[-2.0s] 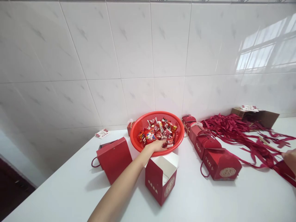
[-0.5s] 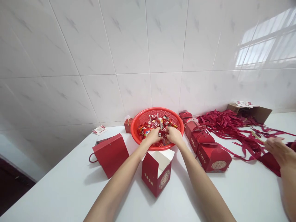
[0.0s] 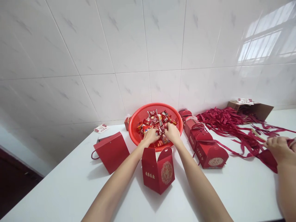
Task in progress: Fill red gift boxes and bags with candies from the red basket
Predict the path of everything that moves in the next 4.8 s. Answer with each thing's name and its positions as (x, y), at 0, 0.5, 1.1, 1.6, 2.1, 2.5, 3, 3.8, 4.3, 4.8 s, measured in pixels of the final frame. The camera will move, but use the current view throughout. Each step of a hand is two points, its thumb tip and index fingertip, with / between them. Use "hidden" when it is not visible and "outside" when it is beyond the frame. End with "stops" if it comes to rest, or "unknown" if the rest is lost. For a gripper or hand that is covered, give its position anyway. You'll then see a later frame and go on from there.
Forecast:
long white wrapped candy: hidden hidden hidden (160, 135) (160, 135) (159, 134) (156, 114) (154, 128) stops
left hand: (159, 137)/(158, 133) (159, 141)/(160, 140) (161, 143)/(163, 142) (160, 144)/(163, 141) (160, 146)/(163, 144) (160, 146)/(162, 145) (160, 145)/(162, 146) (161, 142)/(165, 138) (160, 133)/(162, 129) (159, 132)/(163, 130)
right hand: (167, 129)/(165, 129) (163, 123)/(163, 123) (154, 123)/(153, 112) (159, 123)/(156, 120) (164, 118)/(160, 115) (161, 138)/(164, 137) (163, 117)/(160, 114) (164, 136)/(160, 138) (164, 141)/(161, 134) (162, 140)/(161, 135)

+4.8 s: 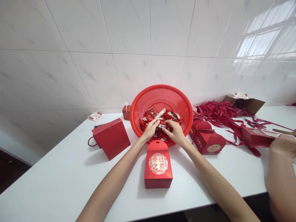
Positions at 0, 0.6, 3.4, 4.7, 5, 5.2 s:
red plastic basket: (161, 115) (162, 115) (168, 113) stops
right hand: (162, 128)/(162, 123) (166, 128)/(166, 125) (164, 131)/(162, 129) (164, 131)/(162, 130) (164, 129)/(163, 127) (164, 128)/(163, 127)

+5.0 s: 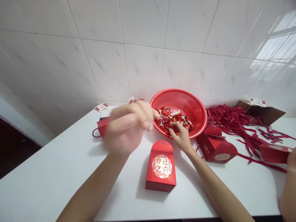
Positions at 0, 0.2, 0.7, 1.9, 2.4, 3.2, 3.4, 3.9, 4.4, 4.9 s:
red plastic basket: (179, 114) (177, 113) (171, 113) (171, 113) (170, 113) (170, 112) (168, 112) (168, 113) (171, 113) (172, 114)
handful of wrapped candies: hidden hidden hidden (169, 129) (167, 129) (177, 121) (175, 122) (175, 124) (174, 125) (173, 128)
right hand: (170, 129)/(169, 127) (170, 128)/(169, 127) (176, 121)/(176, 121) (174, 125)/(174, 128) (173, 126)/(173, 128) (182, 123)/(182, 124) (179, 124)/(179, 125) (181, 123)/(181, 124) (172, 126)/(174, 130) (170, 128)/(174, 129)

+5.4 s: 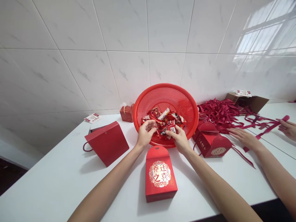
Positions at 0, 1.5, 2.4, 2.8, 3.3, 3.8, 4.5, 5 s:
red gift box with gold emblem: (160, 175) (160, 175) (160, 175) (160, 175) (160, 175) (160, 175) (160, 175) (166, 178)
red plastic basket: (166, 115) (170, 115) (160, 116) stops
handful of wrapped candies: (170, 129) (167, 128) (171, 127) (172, 128) (173, 131) (162, 133) (179, 129) (183, 135)
left hand: (156, 128)/(156, 123) (157, 132)/(161, 131) (152, 125)/(153, 123) (150, 126)/(152, 127) (149, 117)/(152, 116) (154, 131)/(149, 123) (153, 151)/(152, 142) (160, 162)/(161, 158)
right hand: (165, 131)/(169, 131) (225, 141)/(208, 143) (172, 127)/(173, 124) (172, 127)/(172, 123) (173, 128)/(170, 124) (167, 136)/(163, 129) (184, 129)/(180, 123) (189, 135)/(185, 130)

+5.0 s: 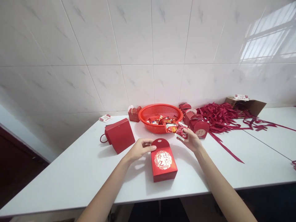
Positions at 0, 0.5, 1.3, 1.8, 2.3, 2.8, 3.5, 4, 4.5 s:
red gift box with gold emblem: (163, 161) (171, 155) (172, 152) (173, 153) (173, 154) (173, 156) (172, 155) (171, 154) (180, 155)
handful of wrapped candies: (178, 129) (176, 132) (175, 145) (173, 147) (172, 149) (171, 154) hidden hidden hidden
left hand: (158, 147)/(160, 145) (163, 160)/(173, 164) (162, 165)/(170, 163) (165, 166)/(172, 162) (166, 166)/(173, 162) (163, 165)/(170, 160) (169, 151)/(164, 137) (168, 149)/(171, 146) (171, 158)/(174, 147)
right hand: (182, 129)/(180, 126) (186, 129)/(179, 125) (172, 143)/(174, 143) (170, 146)/(171, 146) (168, 144)/(169, 145) (187, 142)/(187, 138) (179, 152)/(178, 147) (168, 159)/(173, 141) (178, 155)/(180, 144)

